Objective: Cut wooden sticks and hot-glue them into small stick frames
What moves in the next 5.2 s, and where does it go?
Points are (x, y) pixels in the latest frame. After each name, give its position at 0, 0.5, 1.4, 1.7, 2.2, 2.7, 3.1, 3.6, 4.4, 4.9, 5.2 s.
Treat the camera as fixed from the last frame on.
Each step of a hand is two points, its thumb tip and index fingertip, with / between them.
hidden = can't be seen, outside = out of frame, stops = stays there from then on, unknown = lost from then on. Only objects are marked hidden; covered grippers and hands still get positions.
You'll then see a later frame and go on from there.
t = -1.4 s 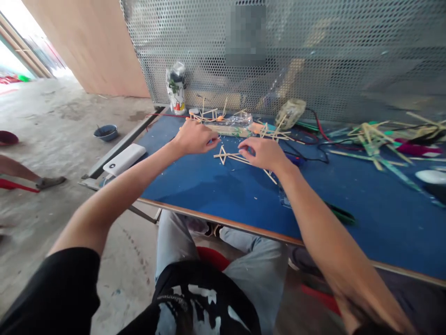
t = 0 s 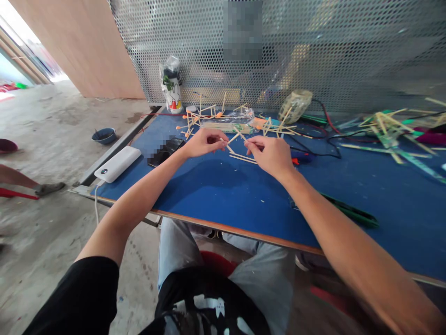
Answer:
left hand: (228, 146)/(228, 144) (224, 132)/(223, 132) (225, 140)/(224, 141) (226, 139)/(226, 139) (229, 141)/(230, 141) (231, 142)/(231, 143) (231, 145)/(230, 145) (234, 144)/(233, 143) (233, 145)/(233, 143) (232, 146)/(226, 147) (234, 146)/(231, 151)
right hand: (247, 143)/(243, 145) (248, 141)/(245, 150) (246, 143)/(241, 141) (243, 145)/(239, 149) (240, 147)/(239, 141) (241, 145)/(239, 145) (241, 145)/(238, 147) (240, 148)/(238, 147) (239, 148)/(236, 147) (245, 142)/(242, 140) (246, 141)/(241, 139)

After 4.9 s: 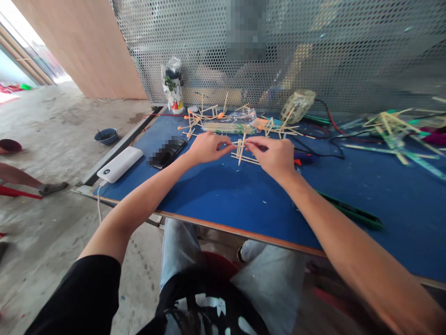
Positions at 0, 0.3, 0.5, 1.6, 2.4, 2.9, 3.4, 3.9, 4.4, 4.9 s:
small wooden stick frame: (240, 148) (240, 146) (237, 146) (233, 141) (238, 140) (236, 139) (243, 135) (234, 143) (229, 144) (228, 140)
left hand: (234, 146)/(228, 148) (236, 147)/(233, 151) (238, 148)/(239, 148) (235, 135)/(236, 134) (227, 138)/(232, 132) (226, 135)/(227, 135) (225, 137)/(228, 128) (231, 142)/(233, 133) (231, 139)/(234, 135) (228, 135)/(232, 131)
right hand: (247, 143)/(244, 141) (248, 141)/(243, 140) (246, 144)/(240, 143) (238, 146)/(237, 151) (247, 139)/(244, 142) (246, 140)/(242, 145) (250, 136)/(248, 143) (233, 156)/(236, 157) (231, 157)/(232, 159) (233, 154)/(232, 153)

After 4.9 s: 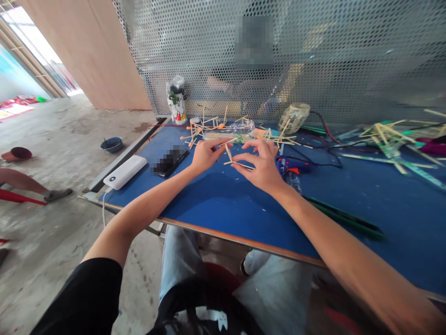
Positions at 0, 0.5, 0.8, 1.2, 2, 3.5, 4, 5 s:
small wooden stick frame: (228, 150) (228, 150) (228, 150) (229, 153) (231, 152) (234, 154) (234, 156) (236, 158)
left hand: (228, 145)/(232, 141) (228, 145)/(232, 141) (229, 146)/(232, 142) (231, 148)/(233, 144) (231, 149)/(234, 146) (231, 150)/(236, 145) (229, 150)/(236, 145) (231, 152)/(239, 149)
right hand: (233, 163)/(232, 162) (234, 161)/(232, 162) (233, 162)/(233, 162) (232, 164)/(233, 166) (233, 164)/(234, 165) (241, 154)/(240, 155) (248, 149)/(246, 154) (233, 160)/(236, 164)

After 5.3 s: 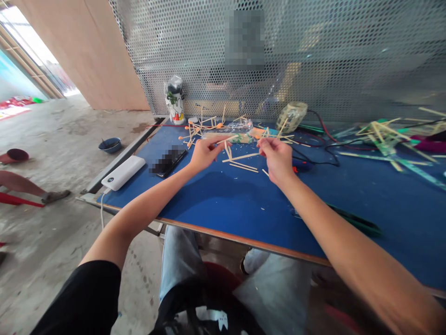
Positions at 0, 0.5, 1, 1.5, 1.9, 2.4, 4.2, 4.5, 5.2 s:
small wooden stick frame: (231, 150) (229, 150) (232, 156) (232, 153) (223, 140) (220, 143) (222, 179) (225, 189) (215, 180)
blue hot glue gun: (299, 165) (299, 165) (299, 165) (299, 165) (299, 165) (299, 165) (332, 136) (293, 146) (263, 162)
left hand: (228, 143)/(232, 140) (229, 150)/(231, 155) (234, 157)/(236, 158) (231, 154)/(233, 156) (224, 142)/(227, 145) (226, 143)/(229, 142) (216, 184)/(216, 192) (222, 190)/(219, 197) (214, 186)/(220, 191)
right hand: (256, 138)/(253, 145) (245, 153)/(241, 146) (237, 157)/(237, 158) (263, 139)/(260, 144) (272, 136)/(266, 140) (252, 147)/(250, 146) (304, 147)/(318, 152) (286, 168)/(287, 143) (259, 174)/(277, 169)

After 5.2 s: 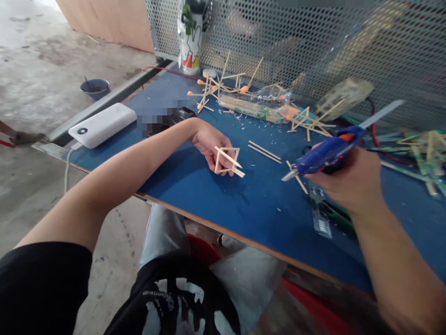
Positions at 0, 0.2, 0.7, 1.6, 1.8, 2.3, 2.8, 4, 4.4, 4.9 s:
blue hot glue gun: (329, 154) (328, 151) (319, 164) (307, 163) (306, 164) (317, 168) (320, 167) (321, 173) (320, 173) (314, 173)
right hand: (291, 165)/(316, 163) (297, 162)/(316, 169) (292, 170)/(293, 153) (291, 169)/(285, 161) (289, 168)/(285, 161) (294, 168)/(288, 162) (296, 165)/(292, 160) (292, 166)/(298, 149) (297, 166)/(313, 133) (297, 165)/(305, 135)

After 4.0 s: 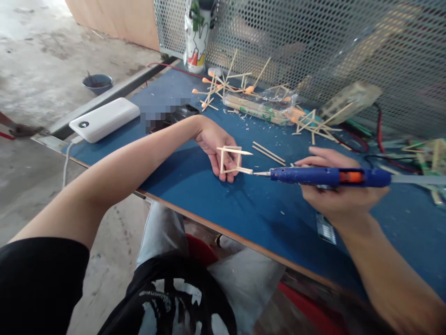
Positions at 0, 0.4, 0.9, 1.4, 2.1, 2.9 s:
small wooden stick frame: (233, 161) (233, 161) (233, 161) (233, 161) (237, 161) (250, 132)
blue hot glue gun: (330, 177) (328, 176) (321, 176) (323, 175) (354, 170) (371, 173)
left hand: (232, 171)/(233, 177) (229, 171)/(233, 179) (228, 171)/(232, 179) (228, 172)/(232, 178) (233, 169)/(236, 176) (261, 117)/(257, 121)
right hand: (298, 169)/(306, 150) (303, 169)/(324, 135) (303, 168)/(315, 136) (302, 167)/(313, 136) (355, 165)/(367, 165) (273, 155)/(276, 156)

